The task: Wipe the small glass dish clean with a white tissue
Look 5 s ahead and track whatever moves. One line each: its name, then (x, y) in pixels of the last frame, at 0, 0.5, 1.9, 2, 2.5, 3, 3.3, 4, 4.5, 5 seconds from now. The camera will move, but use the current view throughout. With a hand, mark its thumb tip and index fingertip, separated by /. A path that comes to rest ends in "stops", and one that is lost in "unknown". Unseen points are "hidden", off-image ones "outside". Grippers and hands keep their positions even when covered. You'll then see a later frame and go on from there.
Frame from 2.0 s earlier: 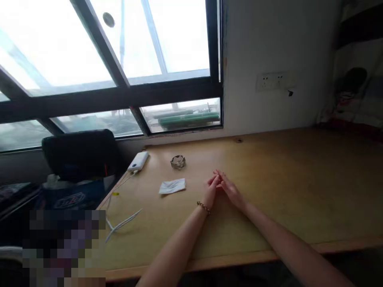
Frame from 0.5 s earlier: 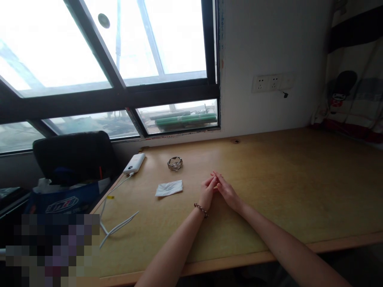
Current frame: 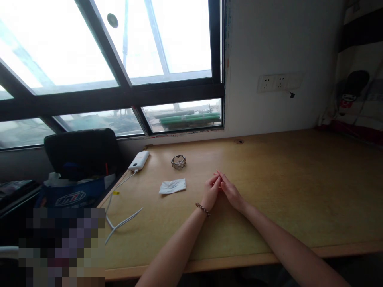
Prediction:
white tissue: (173, 187) (173, 187) (180, 179) (190, 174) (205, 174) (219, 172) (224, 171) (222, 181) (221, 181) (224, 182)
left hand: (221, 178)/(226, 177) (222, 183)/(225, 178) (210, 179)/(201, 173) (213, 181)/(208, 173) (211, 182)/(215, 183) (222, 185)/(227, 183) (227, 190)/(231, 188) (220, 181)/(223, 177) (217, 177)/(219, 178) (215, 176)/(216, 181)
right hand: (222, 183)/(218, 170) (221, 183)/(218, 171) (231, 175)/(227, 170) (231, 175)/(227, 170) (231, 175)/(227, 171) (227, 176)/(225, 176) (229, 174)/(227, 175) (229, 175)/(226, 175) (226, 178)/(225, 180) (226, 177)/(225, 177)

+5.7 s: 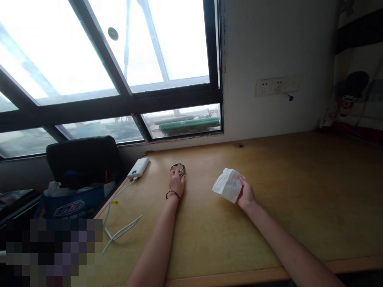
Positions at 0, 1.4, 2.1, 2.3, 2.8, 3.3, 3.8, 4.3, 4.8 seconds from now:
white tissue: (229, 185) (228, 183) (225, 190) (228, 187) (225, 188) (227, 182) (226, 184) (225, 192) (232, 191)
small glass dish: (178, 170) (222, 185) (218, 192) (221, 188) (221, 192) (216, 190) (221, 196) (221, 197) (222, 190)
left hand: (184, 175)/(182, 171) (225, 196)/(220, 176) (212, 180)/(225, 184) (216, 186)/(223, 179) (214, 183)/(223, 193) (208, 179)/(221, 191) (216, 182)/(227, 198) (218, 184)/(228, 197) (231, 203)/(222, 181)
right hand: (238, 176)/(233, 175) (225, 186)/(221, 188) (226, 186)/(225, 191) (227, 184)/(227, 191) (226, 185)/(227, 191) (227, 182)/(226, 179) (228, 181)/(225, 187) (225, 187)/(221, 183) (230, 184)/(228, 185)

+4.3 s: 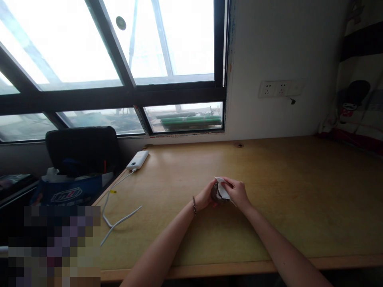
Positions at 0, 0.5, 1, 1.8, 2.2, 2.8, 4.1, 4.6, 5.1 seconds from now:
white tissue: (222, 188) (229, 188) (228, 185) (229, 188) (228, 182) (226, 182) (217, 181) stops
small glass dish: (218, 192) (220, 185) (221, 182) (223, 180) (222, 182) (223, 184) (215, 179) stops
left hand: (216, 179)/(225, 193) (227, 198)/(220, 178) (224, 191)/(221, 177) (226, 191)/(218, 180) (229, 195)/(223, 182) (225, 191)/(222, 180) (209, 176)/(218, 174) (208, 175)/(215, 173) (212, 180)/(217, 180)
right hand: (223, 183)/(219, 179) (228, 180)/(225, 182) (232, 180)/(229, 181) (229, 179)/(228, 184) (233, 180)/(229, 173) (233, 181)/(228, 175) (224, 187)/(218, 183) (215, 190)/(214, 186) (216, 189)/(216, 184)

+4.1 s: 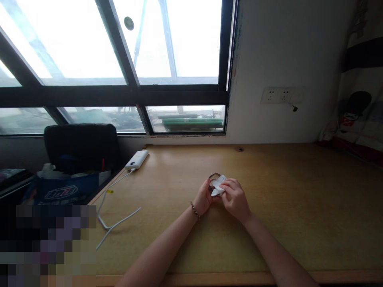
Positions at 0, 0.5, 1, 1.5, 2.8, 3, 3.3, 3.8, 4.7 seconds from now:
left hand: (210, 179)/(219, 179) (209, 179)/(216, 177) (212, 184)/(218, 184) (208, 180)/(222, 187) (209, 180)/(220, 185) (208, 180)/(219, 186) (211, 182)/(222, 188) (225, 198)/(216, 175) (219, 190)/(219, 180)
right hand: (225, 192)/(219, 188) (216, 195)/(215, 191) (217, 193)/(216, 189) (220, 192)/(216, 197) (216, 196)/(211, 194) (216, 197)/(213, 199) (213, 195)/(212, 189) (230, 181)/(224, 179) (226, 186)/(224, 180)

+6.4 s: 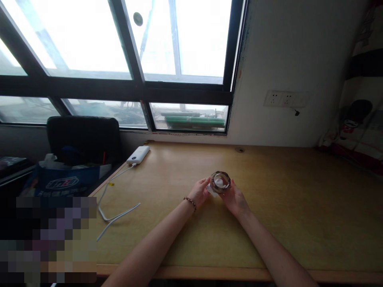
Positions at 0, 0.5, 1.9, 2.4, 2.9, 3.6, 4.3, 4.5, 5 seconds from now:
white tissue: (215, 187) (216, 183) (223, 185) (214, 175) (213, 178) (216, 182) (212, 176) (212, 175) (217, 178)
small glass dish: (220, 182) (231, 181) hidden (220, 181) (213, 191) (225, 178) (217, 184) (218, 183) (227, 180)
left hand: (210, 179)/(213, 179) (214, 181)/(216, 179) (217, 185)/(224, 183) (210, 179)/(215, 176) (208, 177)/(213, 181) (218, 185)/(223, 184) (210, 179)/(214, 178) (212, 180)/(216, 177) (220, 190)/(220, 179)
right hand: (230, 180)/(223, 177) (238, 180)/(233, 177) unknown

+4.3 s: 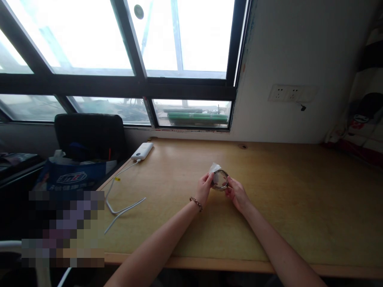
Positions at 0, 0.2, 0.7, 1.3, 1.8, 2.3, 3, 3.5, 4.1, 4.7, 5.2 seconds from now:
white tissue: (215, 171) (216, 171) (220, 174) (219, 170) (219, 173) (223, 174) (229, 176) (223, 176) (220, 174) (218, 177) (225, 180)
small glass dish: (220, 179) (221, 178) (230, 175) (225, 180) (231, 174) (222, 186) (235, 176) (225, 181) stops
left hand: (213, 174)/(217, 174) (215, 175)/(219, 172) (224, 185)/(223, 175) (213, 173)/(221, 173) (224, 185)/(224, 174) (217, 178)/(223, 173) (230, 192)/(231, 176) (214, 174)/(225, 176) (219, 179)/(223, 177) (226, 184)/(222, 179) (223, 183)/(224, 182)
right hand: (229, 178)/(225, 180) (231, 178)/(228, 181) (236, 177)/(233, 180) (233, 180)/(229, 184) (235, 177)/(232, 179) (229, 181)/(228, 188) (241, 175)/(238, 179) (233, 179)/(232, 185) (232, 177)/(226, 176) (235, 175)/(227, 172) (235, 175)/(229, 174)

